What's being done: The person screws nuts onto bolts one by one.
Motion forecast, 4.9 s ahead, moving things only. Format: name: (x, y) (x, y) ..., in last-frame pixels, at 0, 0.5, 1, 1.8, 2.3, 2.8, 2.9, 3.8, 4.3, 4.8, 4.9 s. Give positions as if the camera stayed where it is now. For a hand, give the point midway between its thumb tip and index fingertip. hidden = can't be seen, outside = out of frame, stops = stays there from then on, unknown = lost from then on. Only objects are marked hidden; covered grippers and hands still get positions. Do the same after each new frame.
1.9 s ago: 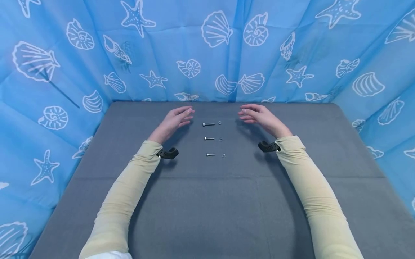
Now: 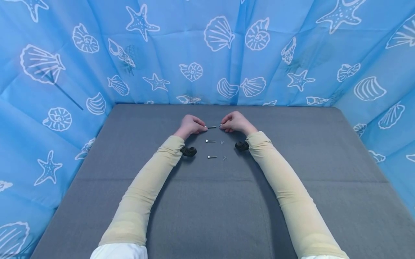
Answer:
long silver hex bolt: (210, 127) (210, 127) (210, 127) (220, 126) (222, 131) stops
silver hex nut: (221, 126) (221, 125) (224, 124) (233, 125) (230, 130) stops
left hand: (210, 127) (211, 128) (210, 127) (218, 126) (220, 131) stops
right hand: (225, 126) (225, 127) (228, 125) (237, 126) (234, 131) (235, 131) (235, 131) (235, 129) (234, 131) stops

